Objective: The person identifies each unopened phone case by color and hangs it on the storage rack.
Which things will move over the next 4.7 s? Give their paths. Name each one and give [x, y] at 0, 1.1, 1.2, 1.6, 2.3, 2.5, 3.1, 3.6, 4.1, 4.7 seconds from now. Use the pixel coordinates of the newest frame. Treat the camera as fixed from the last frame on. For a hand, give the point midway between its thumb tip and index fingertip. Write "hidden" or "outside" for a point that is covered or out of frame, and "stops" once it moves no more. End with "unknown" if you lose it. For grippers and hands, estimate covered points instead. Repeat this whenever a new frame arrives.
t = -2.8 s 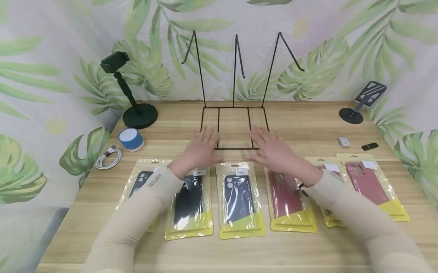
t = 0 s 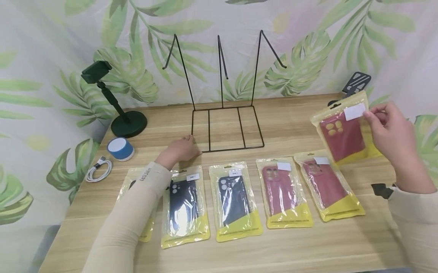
red phone case in yellow pouch: [344, 135] [284, 103] [282, 102] [274, 95] [264, 78] [264, 75] [261, 72] [261, 68] stops
right hand: [354, 114] [299, 85] [297, 84] [287, 78] [276, 63] [276, 60] [273, 59] [274, 71] [277, 107] [301, 152]

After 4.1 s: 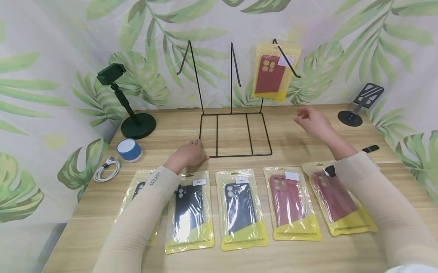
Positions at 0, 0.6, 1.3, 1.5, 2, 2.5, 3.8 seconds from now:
red phone case in yellow pouch: [334, 197] [334, 197] [332, 185] [329, 177] [325, 153] [301, 115] hidden
right hand: [286, 115] [309, 161] [313, 151] [313, 143] [318, 125] [307, 83] unknown

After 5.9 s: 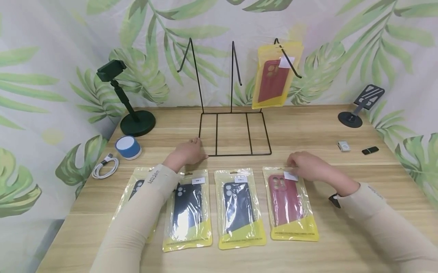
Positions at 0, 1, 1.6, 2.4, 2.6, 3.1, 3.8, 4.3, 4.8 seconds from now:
red phone case in yellow pouch: [288, 201] [286, 193] [287, 177] [290, 111] [286, 108] [280, 95] [276, 84] stops
right hand: [279, 167] [284, 155] [294, 144] [304, 80] [298, 75] [289, 65] [284, 53] [294, 83] [263, 142]

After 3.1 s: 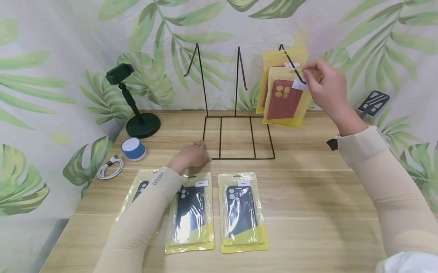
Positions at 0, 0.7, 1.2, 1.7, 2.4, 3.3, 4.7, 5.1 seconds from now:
red phone case in yellow pouch: [285, 99] [281, 89] stops
black phone case in yellow pouch: [242, 210] [242, 210] [242, 210] [242, 210] [242, 210] [242, 210] [195, 115] [195, 110]
left hand: [200, 149] [200, 149] [200, 149] [201, 149] [197, 155] [218, 176] [163, 80] [168, 74]
right hand: [294, 71] [289, 59] [298, 88] [267, 145] [261, 149] stops

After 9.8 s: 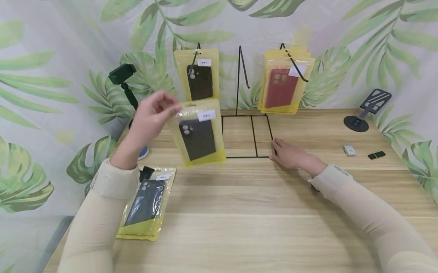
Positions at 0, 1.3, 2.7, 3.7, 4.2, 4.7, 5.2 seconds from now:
black phone case in yellow pouch: [198, 137] [199, 98] [203, 87] stops
black phone case in yellow pouch: [146, 202] [146, 202] [146, 202] [146, 202] [147, 206] [151, 199] [172, 174]
left hand: [173, 109] [176, 68] [166, 75] [147, 166] [142, 173] [144, 162] [153, 141]

